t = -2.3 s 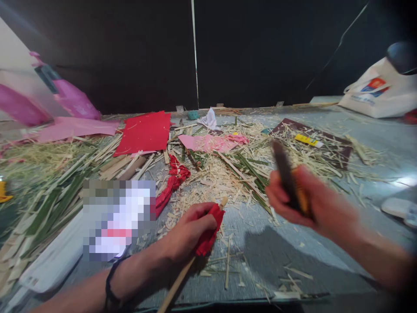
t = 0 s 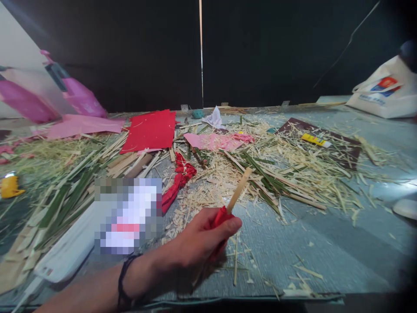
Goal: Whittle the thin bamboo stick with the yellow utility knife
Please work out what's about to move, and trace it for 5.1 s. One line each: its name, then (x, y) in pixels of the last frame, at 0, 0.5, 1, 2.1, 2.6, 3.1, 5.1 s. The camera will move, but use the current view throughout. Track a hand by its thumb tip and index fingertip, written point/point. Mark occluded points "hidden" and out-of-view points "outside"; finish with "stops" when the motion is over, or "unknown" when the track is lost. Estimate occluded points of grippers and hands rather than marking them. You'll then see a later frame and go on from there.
yellow utility knife: hidden hidden hidden (272, 218) (271, 245) (262, 242) hidden
thin bamboo stick: (222, 222) (224, 225) (223, 224) (205, 254) (209, 254) stops
left hand: (237, 219)/(225, 240) (241, 223)/(226, 242) (240, 222)/(225, 238) (232, 215)/(223, 240) (251, 233)/(226, 244) (244, 221)/(228, 242) (237, 220)/(223, 233)

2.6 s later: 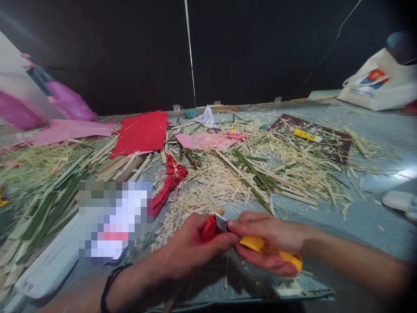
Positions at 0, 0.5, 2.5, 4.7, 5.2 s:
yellow utility knife: (259, 246) (249, 244) hidden (250, 206) (249, 207)
thin bamboo stick: (196, 259) (195, 258) (198, 255) (224, 244) (221, 249)
small red cloth: (208, 232) (207, 228) (209, 228) (227, 234) (225, 236)
left hand: (238, 235)/(215, 247) (232, 223)/(218, 245) (226, 222)/(213, 235) unknown
right hand: (227, 224)/(255, 260) (227, 210)/(239, 245) unknown

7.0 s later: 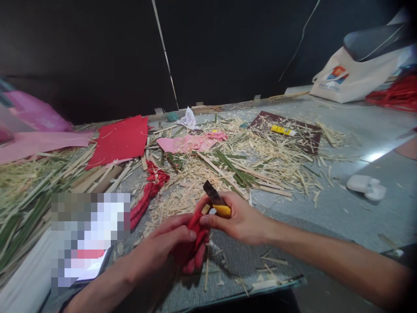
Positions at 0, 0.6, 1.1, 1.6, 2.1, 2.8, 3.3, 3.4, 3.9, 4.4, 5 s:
yellow utility knife: (222, 209) (219, 203) (221, 216) (218, 237) (215, 242) (221, 245) (220, 247) (220, 248) (220, 227) (219, 213) (222, 226)
thin bamboo stick: (183, 253) (167, 273) (157, 263) (159, 266) (160, 263) (161, 267) (160, 263) (160, 263) (158, 261) (147, 274) (149, 265)
small red cloth: (192, 239) (183, 249) (178, 233) (175, 234) (174, 232) (176, 236) (176, 231) (176, 231) (175, 233) (176, 243) (170, 233)
left hand: (197, 234)/(208, 235) (185, 250)/(199, 247) (186, 223)/(181, 237) (199, 232)/(188, 242) (203, 232)/(187, 246) (205, 239)/(187, 252) (202, 228)/(185, 250) (202, 227)/(185, 248) (203, 228)/(178, 247) (205, 255)/(175, 266) (199, 231)/(173, 255)
right hand: (197, 221)/(195, 220) (192, 216)/(193, 217) (204, 191)/(206, 208) (195, 217)/(208, 243) (190, 222)/(206, 246) (193, 227)/(213, 250) (195, 217)/(206, 246) (193, 214)/(204, 242) (199, 200)/(212, 228) (192, 218)/(198, 223) (201, 198)/(206, 223)

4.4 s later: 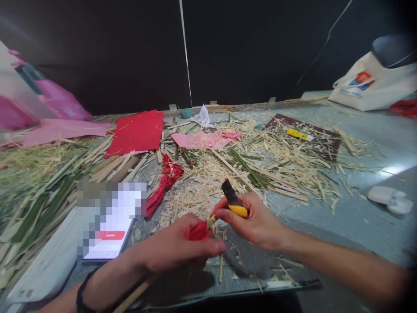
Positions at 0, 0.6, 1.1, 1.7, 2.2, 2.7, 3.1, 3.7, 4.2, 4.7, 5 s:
yellow utility knife: (239, 210) (243, 222) (243, 241) (246, 228) (244, 243) (248, 215) (243, 228) (237, 245) (241, 248) (238, 256) (235, 255)
thin bamboo stick: (171, 259) (173, 251) (175, 253) (177, 246) (179, 252) (178, 250) (175, 254) (180, 255) (179, 257) (187, 254) (189, 252)
small red cloth: (197, 233) (192, 223) (196, 228) (194, 222) (197, 229) (197, 227) (194, 227) (198, 225) (198, 227) (201, 225) (199, 223)
left hand: (228, 247)/(196, 255) (221, 224)/(193, 245) (227, 233)/(205, 245) (219, 214)/(194, 236) (225, 233)/(203, 247) (225, 223)/(195, 241) (224, 238)/(198, 247) (225, 227)/(216, 243) (228, 233)/(214, 248) (227, 221)/(223, 246) (226, 213)/(221, 239)
right hand: (213, 212)/(216, 217) (222, 193)/(226, 218) (214, 217)/(236, 251) (221, 193)/(227, 220) (214, 219)/(230, 246) (227, 185)/(235, 211) (221, 203)/(235, 232) (208, 215)/(224, 241) (207, 228)/(234, 245) (207, 213)/(222, 243) (206, 206)/(218, 237)

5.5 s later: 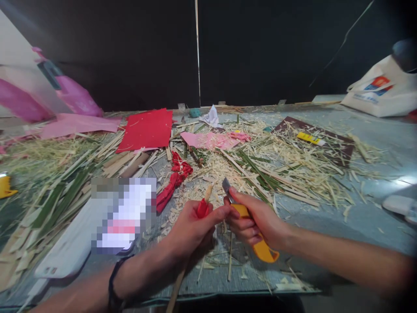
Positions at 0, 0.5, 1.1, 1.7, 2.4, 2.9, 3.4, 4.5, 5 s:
yellow utility knife: (248, 221) (250, 206) (251, 210) (249, 206) (250, 210) stops
thin bamboo stick: (191, 245) (190, 241) (204, 228) (201, 232) (197, 241) (199, 242) (198, 243) (198, 241) (199, 240)
small red cloth: (203, 212) (200, 212) (210, 200) (209, 207) (208, 212) stops
left hand: (230, 208)/(214, 232) (223, 199)/(209, 223) (234, 189)/(219, 207) (233, 201)/(218, 220) (233, 208)/(218, 223) (237, 215)/(218, 234) (240, 216)/(225, 235) (237, 216)/(221, 228) (237, 213)/(219, 228)
right hand: (227, 189)/(238, 217) (236, 179)/(242, 201) (234, 181)/(238, 201) (233, 181)/(237, 202) (232, 185)/(238, 205) (233, 185)/(237, 207) (234, 184)/(233, 210) (229, 219)/(225, 209) (230, 219)/(227, 208)

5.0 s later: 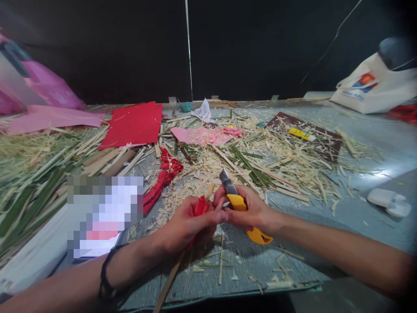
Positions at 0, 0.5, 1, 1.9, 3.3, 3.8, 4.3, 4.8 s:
small red cloth: (199, 211) (201, 212) (202, 214) (199, 218) (203, 216) (203, 217) (202, 227) (197, 229)
left hand: (227, 212)/(209, 229) (233, 229)/(214, 232) (234, 233)/(214, 232) (222, 213)/(209, 230) (202, 227)/(224, 231) (218, 219)/(222, 231) (209, 190)/(216, 231) (204, 198)/(205, 233)
right hand: (220, 219)/(218, 207) (222, 208)/(218, 206) (224, 208)/(219, 206) (223, 210)/(217, 207) (223, 208)/(220, 207) (224, 208)/(221, 209) (226, 187)/(218, 209) (225, 189)/(216, 207)

